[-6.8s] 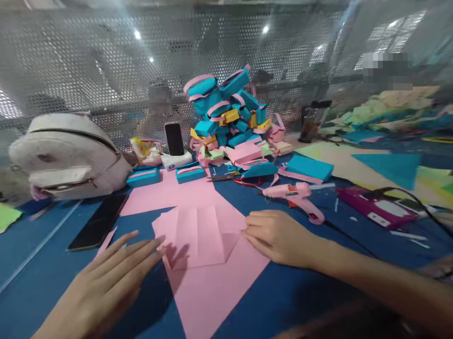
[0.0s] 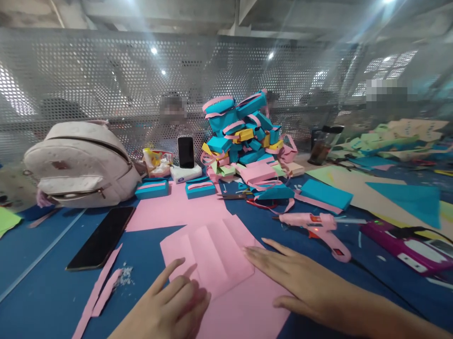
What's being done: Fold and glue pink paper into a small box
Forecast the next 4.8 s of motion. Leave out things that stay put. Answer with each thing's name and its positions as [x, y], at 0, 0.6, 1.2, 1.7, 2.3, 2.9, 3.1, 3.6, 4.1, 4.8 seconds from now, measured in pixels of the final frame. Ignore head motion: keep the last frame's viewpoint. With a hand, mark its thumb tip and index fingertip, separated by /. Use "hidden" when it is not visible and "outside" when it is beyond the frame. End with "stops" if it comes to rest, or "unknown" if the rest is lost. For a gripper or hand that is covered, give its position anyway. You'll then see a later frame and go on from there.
creased pink paper sheet: [215, 258] [217, 255] [214, 256] [215, 256] [222, 261] [225, 271] [224, 272] [222, 281] [223, 267] [213, 300]
left hand: [197, 306]/[210, 297] [195, 305]/[210, 294] [193, 299]/[208, 293] [191, 296]/[207, 289] [200, 307]/[203, 308] [197, 309]/[196, 311] [191, 336]/[203, 323] [200, 338]/[211, 325] [177, 283]/[196, 276] [168, 260]/[174, 224]
right hand: [273, 309]/[244, 260] [271, 299]/[248, 253] [271, 304]/[245, 249] [268, 290]/[245, 247] [276, 279]/[272, 279] [269, 291]/[268, 294] [286, 309]/[269, 308] [274, 322]/[275, 319] [260, 299]/[257, 286] [254, 318]/[248, 316]

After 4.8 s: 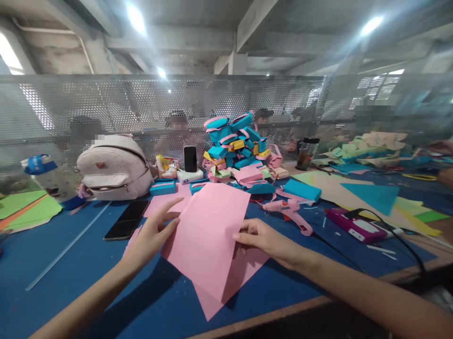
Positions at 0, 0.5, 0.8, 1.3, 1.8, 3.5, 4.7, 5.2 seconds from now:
creased pink paper sheet: [209, 237] [220, 250] [218, 250] [201, 227] [201, 242] [219, 272] [220, 247] [210, 249]
left hand: [182, 217]/[185, 201] [227, 282]/[217, 216] [208, 232]/[207, 218] [153, 197]/[156, 202] [165, 201]/[161, 210] [195, 262]/[216, 250] [191, 217]/[188, 224] [193, 222]/[194, 219]
right hand: [229, 236]/[229, 246] [217, 242]/[222, 243] [225, 248]/[227, 249] [256, 232]/[250, 235] [275, 219]/[267, 203] [244, 245]/[223, 244] [235, 215]/[238, 218] [247, 219]/[239, 214]

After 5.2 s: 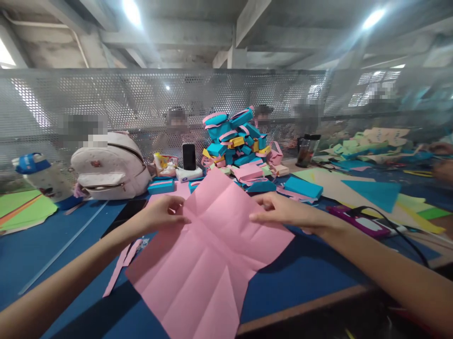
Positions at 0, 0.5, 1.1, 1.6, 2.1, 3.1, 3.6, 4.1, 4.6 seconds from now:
creased pink paper sheet: [209, 250] [224, 264] [224, 277] [225, 288] [219, 276] [207, 228] [208, 227] [211, 224] [215, 228]
left hand: [191, 221]/[192, 219] [208, 217]/[211, 212] [210, 245]/[213, 243] [174, 266]/[184, 247] [208, 243]/[212, 231] [185, 209]/[186, 204] [178, 203]/[183, 197] [186, 198]/[188, 194] [189, 204]/[190, 194]
right hand: [248, 219]/[239, 213] [224, 218]/[221, 213] [226, 236]/[218, 240] [254, 240]/[239, 226] [236, 223]/[234, 228] [220, 210]/[224, 214] [223, 207]/[219, 198] [224, 205]/[217, 196] [225, 202]/[232, 206]

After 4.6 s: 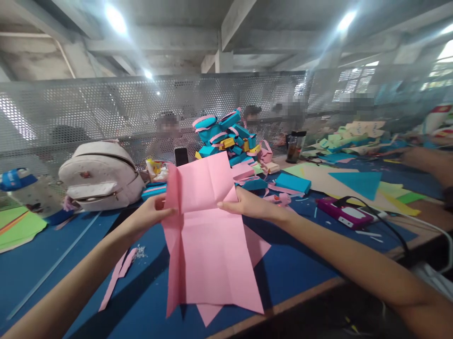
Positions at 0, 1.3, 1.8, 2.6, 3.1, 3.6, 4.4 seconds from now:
creased pink paper sheet: [209, 231] [214, 258] [201, 235] [198, 225] [197, 226] [206, 264] [202, 193]
left hand: [182, 209]/[183, 199] [188, 227]/[197, 223] [176, 207]/[187, 212] [176, 214]/[171, 195] [178, 218]/[176, 204] [180, 229]/[181, 222] [170, 241]/[197, 228]
right hand: [217, 205]/[224, 208] [229, 217]/[222, 221] [229, 200]/[224, 205] [224, 210]/[229, 184] [224, 216]/[222, 205] [225, 221]/[222, 219] [244, 189]/[237, 175]

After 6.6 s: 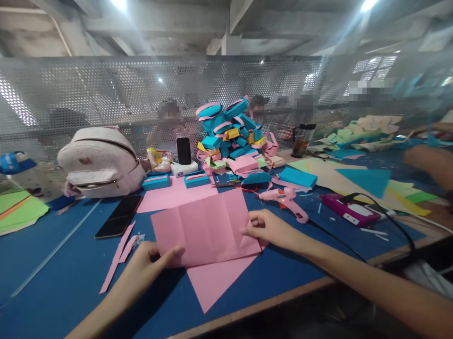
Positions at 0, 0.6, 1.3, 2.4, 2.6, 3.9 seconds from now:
creased pink paper sheet: [205, 230] [215, 239] [211, 234] [212, 233] [213, 235] [213, 240]
left hand: [184, 247]/[163, 270] [186, 246]/[185, 234] [155, 227]/[132, 187] [185, 252]/[185, 259] [185, 253]/[174, 272] [204, 303]/[216, 261]
right hand: [239, 231]/[243, 235] [247, 238]/[250, 242] [267, 203]/[261, 202] [243, 244]/[248, 247] [244, 246]/[238, 241] [222, 287]/[208, 261]

